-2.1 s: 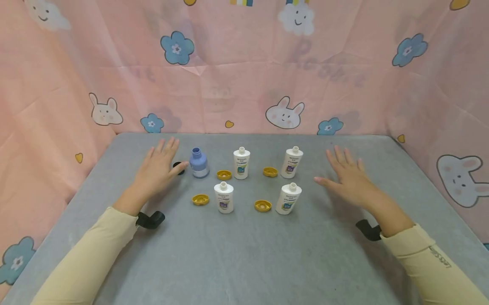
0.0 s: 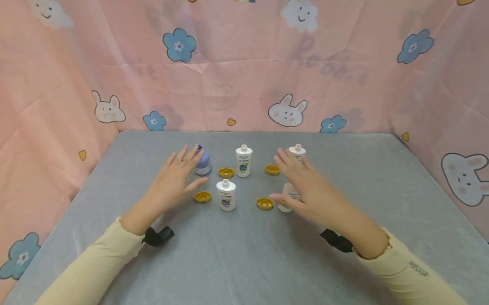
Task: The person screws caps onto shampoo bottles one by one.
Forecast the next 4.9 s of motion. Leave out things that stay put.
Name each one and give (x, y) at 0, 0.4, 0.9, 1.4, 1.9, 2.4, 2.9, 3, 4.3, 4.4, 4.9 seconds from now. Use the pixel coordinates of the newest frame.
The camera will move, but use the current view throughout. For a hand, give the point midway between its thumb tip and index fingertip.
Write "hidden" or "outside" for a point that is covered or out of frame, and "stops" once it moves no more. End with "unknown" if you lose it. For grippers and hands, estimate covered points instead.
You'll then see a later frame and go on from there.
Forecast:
white shampoo bottle with purple label: (227, 196) (227, 196) (227, 196) (227, 196) (227, 196) (227, 196) (227, 195) (227, 195) (240, 189) (243, 187) (250, 184)
gold oval bottle cap: (202, 197) (202, 197) (202, 197) (202, 197) (202, 197) (202, 197) (202, 197) (202, 196) (204, 187) (206, 184) (218, 174)
right hand: (279, 176) (267, 183) (251, 191) (245, 192) (241, 194) (239, 193) (235, 192) (234, 193) (245, 185) (248, 183) (255, 178)

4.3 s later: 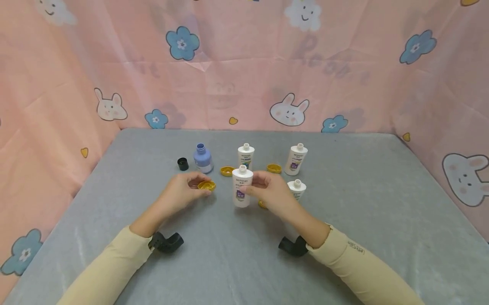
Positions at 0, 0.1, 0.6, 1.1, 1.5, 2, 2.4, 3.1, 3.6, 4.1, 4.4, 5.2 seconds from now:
white shampoo bottle with purple label: (242, 187) (245, 186) (252, 183) (254, 182) (254, 188) (253, 191) stops
gold oval bottle cap: (206, 186) (209, 182) (221, 172) (224, 169) (226, 173) (227, 173) (228, 175) (233, 180) stops
left hand: (219, 186) (221, 183) (231, 174) (235, 169) (235, 175) (234, 173) (237, 174) (238, 180) (239, 183) (240, 178) (238, 176) (242, 179)
right hand: (248, 184) (250, 182) (257, 176) (257, 175) (255, 182) (254, 186) stops

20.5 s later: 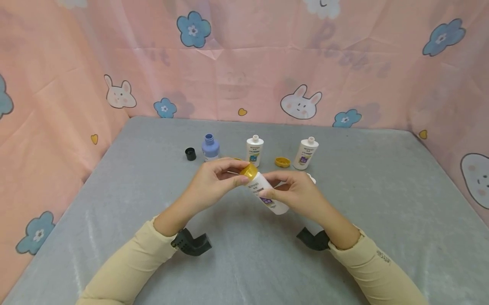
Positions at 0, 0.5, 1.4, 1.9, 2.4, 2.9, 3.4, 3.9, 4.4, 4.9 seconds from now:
white shampoo bottle with purple label: (266, 192) (266, 193) (265, 195) (264, 198) (263, 194) (262, 187) (251, 183) (235, 172) (228, 173) (226, 174)
gold oval bottle cap: (249, 173) (249, 174) (249, 176) (248, 177) (248, 172) (249, 168) (246, 165) (230, 154) (226, 157) (224, 159)
left hand: (256, 173) (256, 173) (256, 174) (255, 176) (254, 172) (257, 173) (251, 170) (237, 158) (232, 162) (231, 163)
right hand: (266, 186) (266, 187) (265, 189) (265, 191) (264, 186) (263, 182) (255, 179) (264, 182) (263, 187) (261, 191)

